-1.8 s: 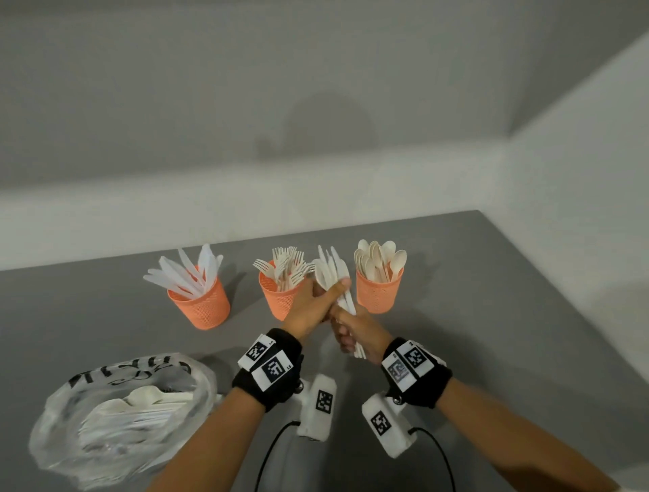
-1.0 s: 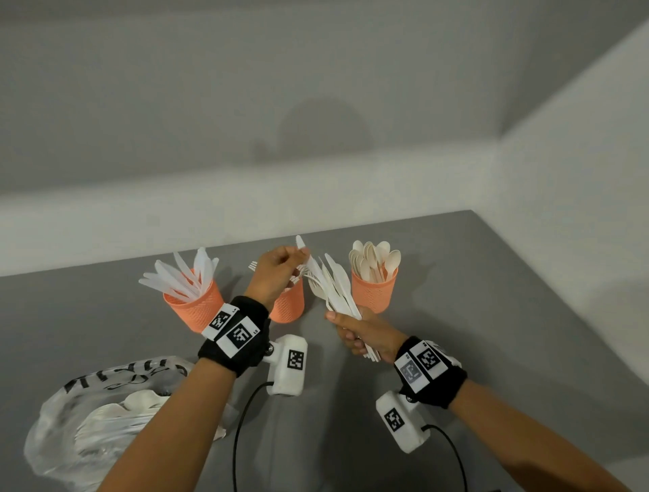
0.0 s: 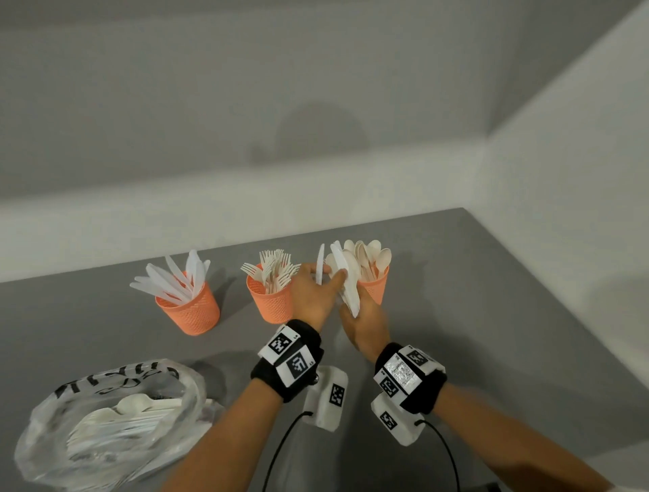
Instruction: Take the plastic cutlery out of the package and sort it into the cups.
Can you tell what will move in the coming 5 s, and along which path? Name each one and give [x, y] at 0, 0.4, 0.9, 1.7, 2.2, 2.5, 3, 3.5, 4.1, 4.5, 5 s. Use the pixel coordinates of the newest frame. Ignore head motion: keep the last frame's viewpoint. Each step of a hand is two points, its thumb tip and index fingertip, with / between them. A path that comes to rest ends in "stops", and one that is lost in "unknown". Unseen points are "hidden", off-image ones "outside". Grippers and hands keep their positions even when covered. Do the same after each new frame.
bunch of white plastic cutlery: [348, 286] [349, 284] [349, 293] [342, 302] [324, 298] [301, 303] [267, 300] [269, 299] [280, 302] [291, 294] [318, 310]
few white plastic knives: [319, 270] [323, 267] [268, 271] [284, 288] [274, 295] [245, 297] [119, 250] [154, 263] hidden hidden hidden
left hand: [342, 267]/[329, 267] [338, 268]/[337, 273] [256, 228]/[268, 249] [307, 260]/[300, 269] [285, 263]/[295, 275] [238, 275]/[252, 275] [122, 222]/[137, 253] [159, 237]/[169, 262] [189, 238]/[195, 233] [269, 278]/[279, 283] [307, 287]/[305, 288]
right hand: [340, 300]/[340, 283] [329, 297]/[335, 286] [333, 297]/[333, 305] [328, 306]/[323, 305] [312, 296]/[318, 310] [287, 304]/[287, 311] [254, 290]/[246, 304] [266, 279]/[249, 302] [273, 280]/[259, 298] [281, 279]/[270, 301] [308, 291]/[297, 317]

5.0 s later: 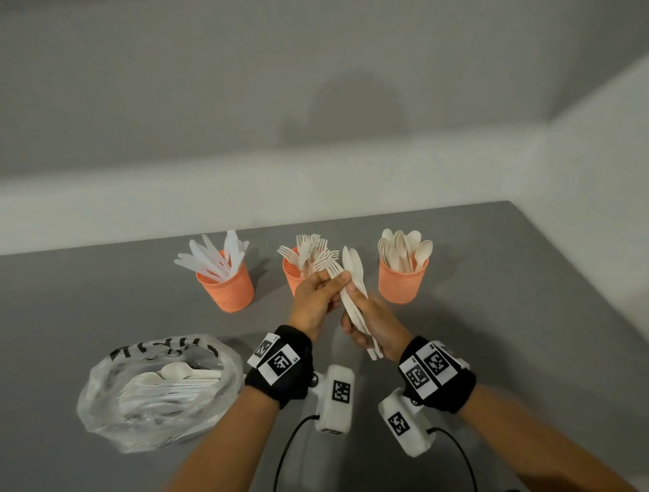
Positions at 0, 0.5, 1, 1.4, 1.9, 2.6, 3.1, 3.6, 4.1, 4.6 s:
bunch of white plastic cutlery: [357, 299] [387, 290] [380, 316] [412, 275] [429, 228] [390, 242] hidden hidden hidden hidden
few white plastic forks: [345, 292] [329, 304] [362, 296] [340, 297] [270, 221] [306, 249] hidden hidden hidden hidden
left hand: [347, 275]/[345, 277] [333, 263]/[334, 265] [374, 280]/[369, 289] [346, 270]/[355, 270] [262, 203]/[269, 197] [289, 251]/[301, 233] [317, 236]/[290, 215] [162, 274]/[152, 261] [119, 397]/[126, 384] [100, 404]/[124, 379]
right hand: [348, 280]/[336, 305] [377, 297]/[367, 303] [373, 301]/[367, 312] [408, 274]/[400, 265] [430, 226]/[425, 223] [405, 248]/[391, 237] [374, 248]/[392, 221] [179, 327]/[170, 325] [167, 415]/[171, 385] [159, 409]/[173, 390]

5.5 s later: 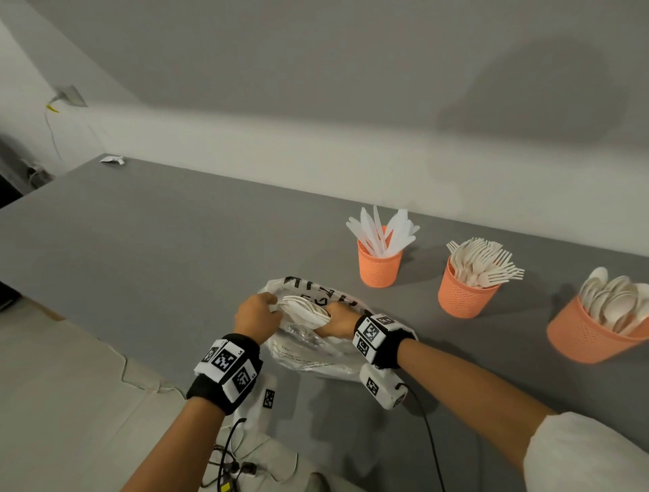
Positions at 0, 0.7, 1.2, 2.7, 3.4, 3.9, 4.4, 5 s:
bunch of white plastic cutlery: [306, 311] [314, 303] [388, 250] [569, 327] [570, 338] [567, 323] [537, 314] [509, 305]
white plastic knife: hidden hidden hidden hidden [550, 322] [538, 290] [485, 279] [384, 224]
clear plastic bag with black lettering: [318, 330] [317, 330] [329, 339] stops
left hand: [275, 311]/[275, 298] [275, 310]/[277, 300] [325, 258]/[339, 262] [608, 313]/[573, 312] [540, 263]/[552, 271] [532, 246]/[515, 234] [476, 249]/[469, 229] [375, 201]/[378, 189]
right hand: [308, 335]/[314, 322] [306, 329]/[311, 308] [366, 235]/[371, 248] [536, 322]/[528, 327] [558, 323]/[540, 339] [547, 315]/[539, 334] [515, 308]/[507, 317] [501, 291]/[472, 294]

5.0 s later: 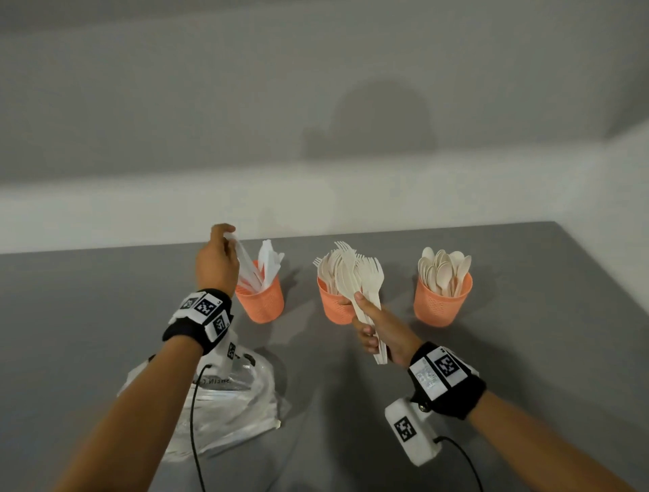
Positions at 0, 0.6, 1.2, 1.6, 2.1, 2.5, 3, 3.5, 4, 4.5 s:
bunch of white plastic cutlery: [365, 301] [370, 302] [395, 315] [416, 323] [414, 336] [419, 335] [445, 326] [452, 313] [438, 313] [429, 300]
few white plastic forks: hidden hidden [358, 270] [350, 309] [369, 329] [381, 326] [333, 303] [325, 247] [340, 264] hidden
left hand: [227, 241]/[228, 228] [252, 235]/[251, 222] [332, 244]/[343, 247] [368, 267]/[367, 280] [391, 305]/[400, 311] [382, 302]/[392, 315] [328, 265]/[336, 272] [321, 216]/[332, 227] [340, 256]/[339, 237] [376, 256]/[353, 226]
right hand: [353, 291]/[337, 301] [357, 296]/[349, 310] [383, 305]/[362, 312] [401, 308]/[387, 318] [390, 324]/[372, 333] [396, 326]/[379, 335] [425, 322]/[407, 324] [433, 303]/[425, 314] [423, 302]/[419, 318] [435, 292]/[421, 311]

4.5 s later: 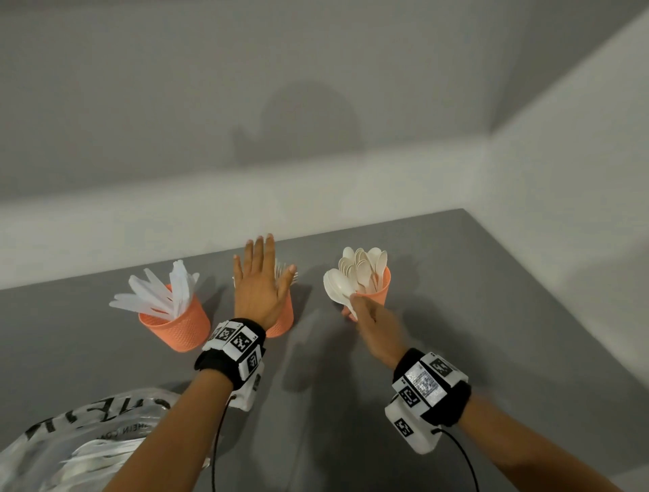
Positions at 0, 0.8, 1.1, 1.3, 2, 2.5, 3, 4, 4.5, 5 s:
bunch of white plastic cutlery: [348, 301] [345, 320] [350, 323] [345, 330] [343, 340] [362, 330] [367, 317] [357, 315] [347, 321] [351, 333]
few white plastic forks: hidden [316, 315] [286, 313] [297, 322] [298, 327] [235, 292] [253, 253] hidden hidden hidden
left hand: [290, 265]/[268, 236] [299, 295]/[314, 296] [286, 280]/[295, 280] [317, 279]/[310, 303] [305, 289]/[311, 296] [229, 250]/[242, 266] [251, 222]/[259, 241] [287, 266]/[267, 244] [334, 293]/[334, 295] [333, 302]/[329, 298]
right hand: [352, 293]/[342, 313] [336, 304]/[320, 322] [342, 304]/[319, 310] [335, 311]/[309, 323] [324, 328]/[311, 339] [353, 309]/[339, 328] [359, 300]/[351, 316] [353, 297]/[343, 312] [347, 300]/[340, 320] [347, 309]/[334, 340]

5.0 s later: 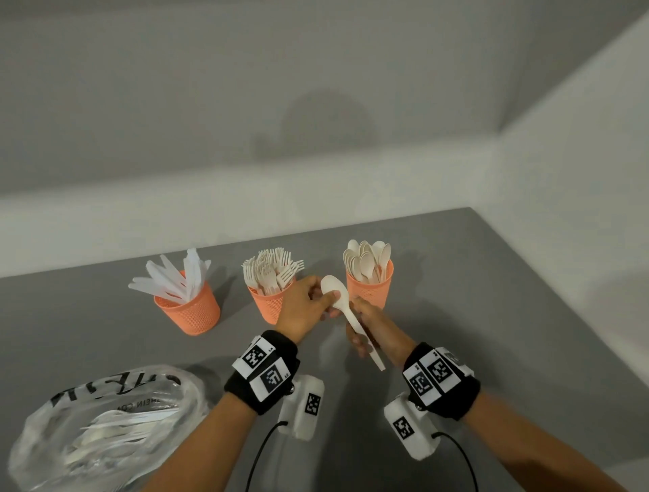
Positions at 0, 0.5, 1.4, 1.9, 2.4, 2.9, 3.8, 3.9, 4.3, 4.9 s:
bunch of white plastic cutlery: [352, 319] [389, 256] [358, 257] hidden hidden hidden hidden hidden hidden hidden
bunch of white plastic spoons and knives: hidden hidden hidden hidden [91, 441] [109, 432] [101, 416] [100, 411] [139, 337] [269, 281]
clear plastic bag with black lettering: [110, 429] [110, 429] [110, 429] [129, 426] [116, 435] [117, 434] [110, 429] [111, 429] [108, 435] [108, 435]
left hand: [336, 289]/[332, 286] [321, 268]/[315, 257] [87, 439]/[80, 415] [86, 436]/[79, 420] [73, 467]/[56, 435] [81, 489]/[69, 438] [68, 452]/[38, 420] [71, 447]/[42, 418] [45, 380]/[52, 374] [233, 317]/[272, 326]
right hand: [348, 295]/[335, 324] [387, 244]/[383, 244] [377, 270]/[363, 246] [348, 267]/[348, 232] [122, 421]/[115, 425] [104, 466]/[136, 429] [108, 449]/[116, 413] [109, 442]/[111, 409] [107, 351]/[119, 326] [241, 278]/[250, 269]

